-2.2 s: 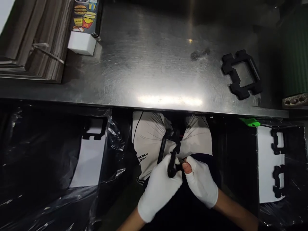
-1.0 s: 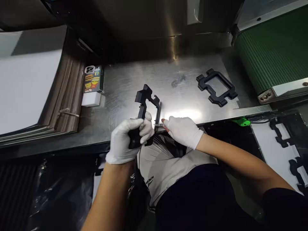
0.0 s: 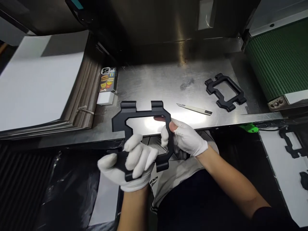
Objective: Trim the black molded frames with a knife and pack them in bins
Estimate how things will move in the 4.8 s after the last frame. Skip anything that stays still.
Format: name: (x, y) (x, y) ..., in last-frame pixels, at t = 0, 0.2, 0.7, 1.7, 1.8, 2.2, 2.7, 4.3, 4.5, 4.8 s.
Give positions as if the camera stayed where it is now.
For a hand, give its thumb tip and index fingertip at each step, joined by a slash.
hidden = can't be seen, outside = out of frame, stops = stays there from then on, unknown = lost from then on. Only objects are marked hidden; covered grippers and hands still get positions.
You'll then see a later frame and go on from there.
black molded frame: (143, 137) (127, 152) (129, 195) (160, 169) (160, 181) (163, 175) (161, 184) (168, 165) (170, 163) (171, 163)
white sponge block: (105, 98) (105, 98) (102, 101) (165, 169) (167, 163) (171, 152) (168, 163) (193, 162) (185, 173) (181, 167)
left hand: (113, 157)/(124, 154) (97, 178)/(115, 166) (145, 209)/(141, 204) (166, 191)/(170, 175) (168, 191)/(170, 176) (169, 189)/(171, 176) (167, 192)/(168, 184) (178, 186)/(167, 159) (180, 182)/(170, 156) (180, 180)/(172, 157)
right hand: (168, 119)/(153, 123) (162, 130)/(160, 132) (101, 111)/(100, 105) (169, 171)/(162, 165) (170, 172)/(163, 166) (171, 171)/(165, 165) (173, 166)/(165, 162) (194, 153)/(187, 155) (182, 167)/(180, 167) (177, 171)/(184, 169)

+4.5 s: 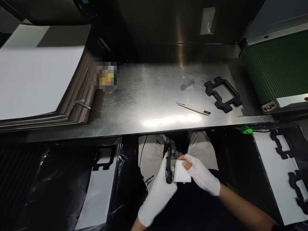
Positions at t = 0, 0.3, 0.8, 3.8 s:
white sponge block: (182, 171) (179, 166) (177, 175) (109, 97)
right hand: (181, 164)/(179, 165) (175, 168)/(182, 168) (170, 176)/(178, 173) (94, 181)/(95, 172)

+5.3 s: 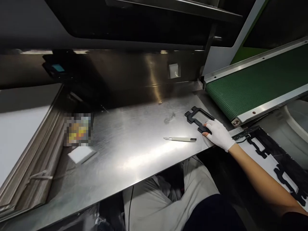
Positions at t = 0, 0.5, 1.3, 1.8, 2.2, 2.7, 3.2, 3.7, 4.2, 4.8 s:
black molded frame: (200, 120) outside (180, 216) (183, 212) (182, 211) (177, 228) outside outside (171, 220) (154, 149)
slim trimming knife: (180, 139) (180, 139) (193, 228) (191, 226) (188, 224) outside outside outside (205, 213) (175, 148)
right hand: (204, 132)/(204, 127) outside (196, 226)/outside (188, 225)/outside (188, 223)/outside (200, 229)/outside outside outside (204, 214)/(212, 229) (177, 150)/(176, 147)

